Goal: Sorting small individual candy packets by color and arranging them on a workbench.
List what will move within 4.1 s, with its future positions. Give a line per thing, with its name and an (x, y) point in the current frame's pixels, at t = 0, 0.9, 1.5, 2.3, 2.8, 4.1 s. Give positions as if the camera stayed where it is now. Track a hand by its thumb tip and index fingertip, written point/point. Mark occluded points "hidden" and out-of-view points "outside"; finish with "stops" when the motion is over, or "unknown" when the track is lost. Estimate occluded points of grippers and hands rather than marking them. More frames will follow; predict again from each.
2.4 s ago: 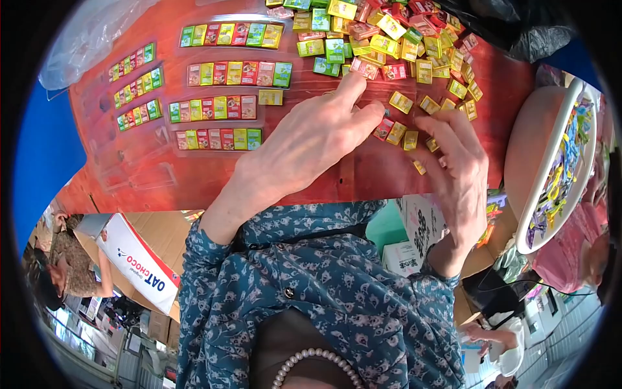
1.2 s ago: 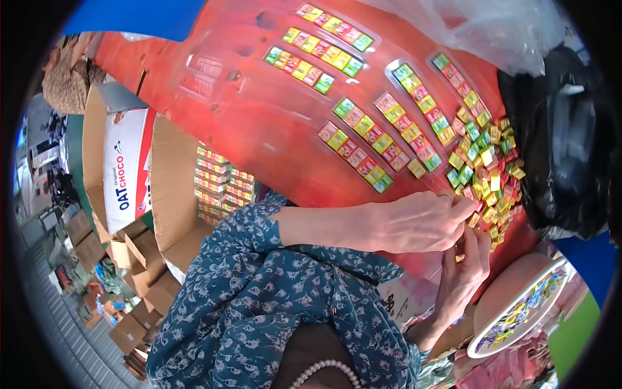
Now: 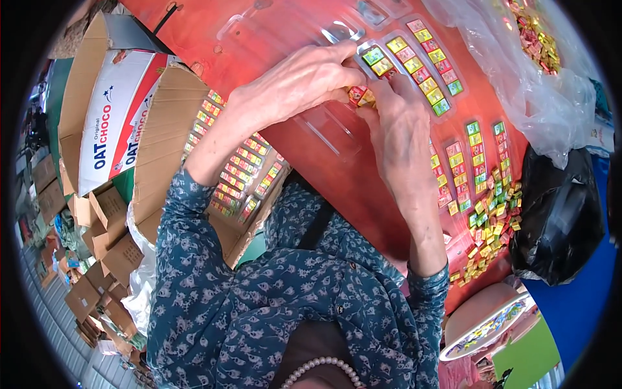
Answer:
row of red and yellow candy packets: (362, 96) (347, 98) (346, 98) (354, 101) stops
left hand: (341, 95)/(363, 80) (331, 76)/(334, 70) (325, 57)/(333, 54) (317, 66)/(326, 55) (310, 52)/(316, 42) (333, 108)/(339, 97)
right hand: (383, 112)/(378, 97) (379, 111)/(374, 106) (375, 116)/(374, 113) (415, 144)/(418, 134) (439, 241)/(449, 230) (389, 145)/(386, 132)

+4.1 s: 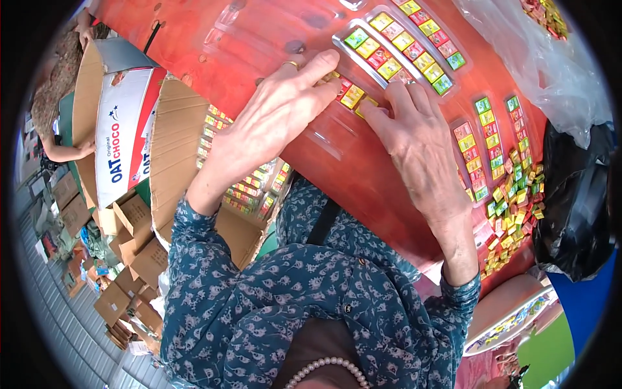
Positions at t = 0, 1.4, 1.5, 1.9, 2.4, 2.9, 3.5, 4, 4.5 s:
yellow candy packet: hidden hidden hidden hidden hidden hidden hidden (297, 51) (321, 45)
green candy packet: hidden hidden hidden hidden hidden hidden (385, 151) (311, 58) (332, 53)
green candy packet: hidden (494, 208) (487, 204) (484, 217) (481, 231) hidden hidden (433, 86) (438, 96)
left hand: (320, 98)/(326, 86) (391, 153)/(408, 145) (439, 207)/(456, 202) (460, 230)/(469, 218) (465, 217)/(477, 214) (474, 225)/(482, 221) (382, 160)/(389, 141) (311, 72)/(303, 50) (333, 66)/(325, 44)
right hand: (389, 131)/(383, 117) (488, 212)/(503, 197) (484, 213)/(498, 198) (479, 230)/(489, 215) (473, 234)/(489, 223) (503, 215)/(507, 195) (471, 159)/(475, 150) (422, 112)/(420, 98) (427, 117)/(424, 103)

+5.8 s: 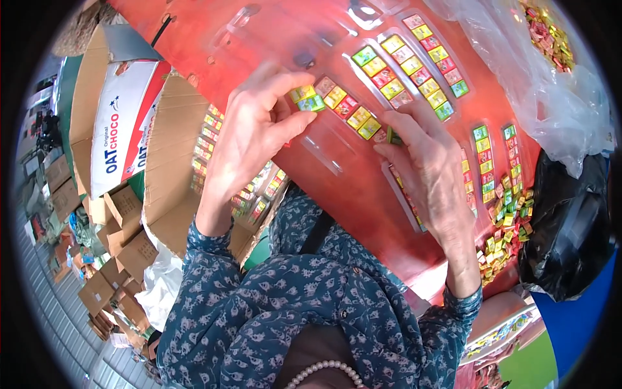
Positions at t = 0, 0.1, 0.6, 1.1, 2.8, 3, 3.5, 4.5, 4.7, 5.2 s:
yellow candy packet: (302, 93) (298, 107) (307, 118) (309, 122) hidden (314, 122) (313, 124) (316, 125) (317, 125) (327, 122)
green candy packet: (311, 104) (306, 118) (318, 126) (324, 136) (347, 147) stops
green candy packet: (394, 136) (382, 142) (339, 148) (334, 149) (356, 201) (356, 203) hidden hidden hidden hidden
left hand: (308, 117)/(309, 86) (302, 129)/(304, 98) (311, 139)/(313, 107) (305, 134)/(309, 108) (334, 142)/(332, 128) (306, 135)/(311, 120) (305, 144)/(306, 120) (308, 144)/(309, 123) (309, 144)/(310, 122) (316, 145)/(313, 125)
right hand: (388, 148)/(393, 124) (378, 154)/(382, 129) (332, 160)/(341, 133) (338, 156)/(342, 134) (367, 213)/(367, 198) (367, 216)/(364, 199) (340, 159)/(338, 144) (336, 140)/(338, 132) (334, 144)/(339, 136) (329, 146)/(343, 127)

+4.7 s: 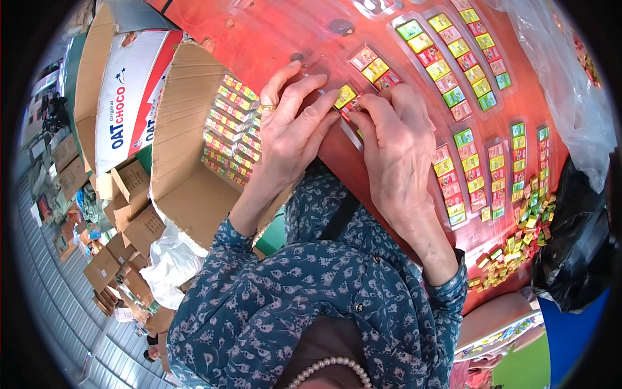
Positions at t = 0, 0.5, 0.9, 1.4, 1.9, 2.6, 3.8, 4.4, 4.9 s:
yellow candy packet: (344, 95) (363, 96) stops
red candy packet: (351, 107) (362, 105) (359, 109) (364, 109) (385, 114) stops
left hand: (332, 116)/(336, 92) (340, 118)/(338, 95) (342, 119)/(341, 98) (345, 117)/(346, 93) (336, 113)/(350, 96) (456, 254)/(492, 248) (456, 240)/(476, 238) (465, 237)/(483, 238) (467, 239)/(485, 238)
right hand: (361, 118)/(368, 110) (356, 120)/(374, 100) (367, 115)/(374, 102) (380, 119)/(381, 108) (435, 211)/(446, 198) (482, 258)/(493, 250) (485, 241)/(493, 239) (467, 254)/(485, 248) (471, 253)/(486, 245)

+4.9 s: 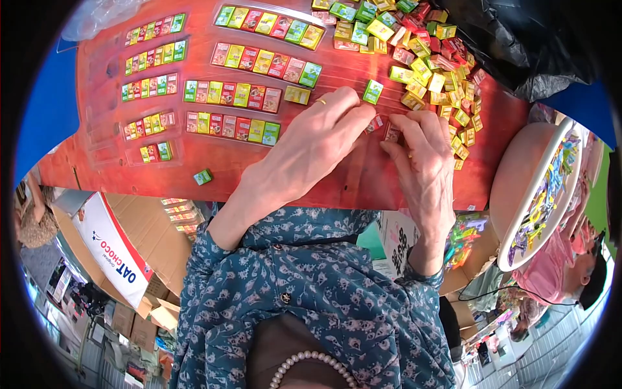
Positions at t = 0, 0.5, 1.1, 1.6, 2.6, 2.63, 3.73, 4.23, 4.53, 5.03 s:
yellow and red candy packet pair: (373, 124) hidden hidden hidden hidden hidden (158, 134) (160, 136) (169, 138) (169, 138)
pink candy packet: (392, 133) (389, 139) hidden hidden hidden hidden hidden (167, 126) (168, 126) (186, 138)
left hand: (351, 138)/(367, 116) (356, 149)/(372, 123) (384, 154)/(384, 142) (392, 148)/(385, 138) (369, 153)/(356, 130) (370, 154)/(357, 130) (149, 153)/(138, 130) (146, 155)/(138, 139) (154, 150)/(142, 139) (159, 155)/(141, 145)
right hand: (391, 144)/(393, 119) (391, 152)/(392, 119) (402, 152)/(403, 108) (402, 145)/(399, 108) (349, 151)/(353, 128) (351, 151)/(356, 128) (168, 143)/(155, 132) (164, 139)/(152, 124) (171, 135)/(160, 120) (190, 144)/(182, 137)

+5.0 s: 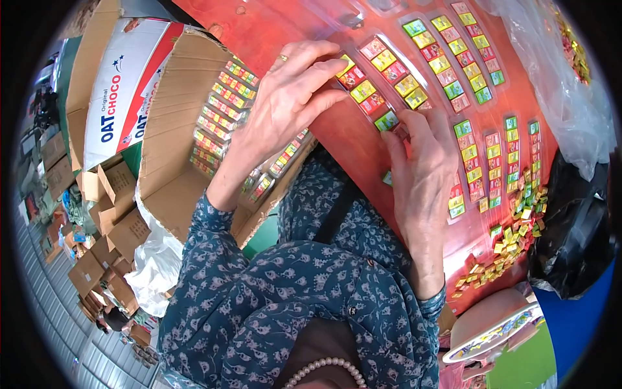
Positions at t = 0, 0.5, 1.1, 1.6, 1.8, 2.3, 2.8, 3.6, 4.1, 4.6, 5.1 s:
green candy packet: (386, 122) (386, 122) (386, 122) (391, 115) (398, 122) (399, 129) (399, 129) (399, 129) (399, 129) hidden hidden
green candy packet: (388, 178) (388, 178) (388, 178) (388, 178) (388, 178) (388, 178) (388, 178) (395, 179) (392, 165) (365, 117) (331, 68)
pink candy packet: (401, 130) (403, 127) (402, 127) (402, 129) (410, 127) (384, 118) (385, 115) (385, 115) (385, 115) hidden hidden
left hand: (342, 94)/(342, 64) (342, 97)/(336, 64) (346, 108)/(348, 74) (365, 144)/(374, 119) (367, 150)/(381, 122) (352, 128)/(359, 104) (355, 128)/(362, 100) (342, 113)/(334, 68) (353, 133)/(349, 90) (329, 97)/(329, 71) (330, 91)/(328, 72)
right hand: (396, 137)/(404, 128) (396, 134)/(406, 121) (398, 134)/(405, 115) (410, 132)/(415, 117) (419, 130)/(428, 118) (397, 113)/(401, 106) (428, 143)/(435, 135) (392, 188)/(398, 179) (387, 174)/(394, 170) (348, 72)/(353, 63) (345, 87)/(347, 75)

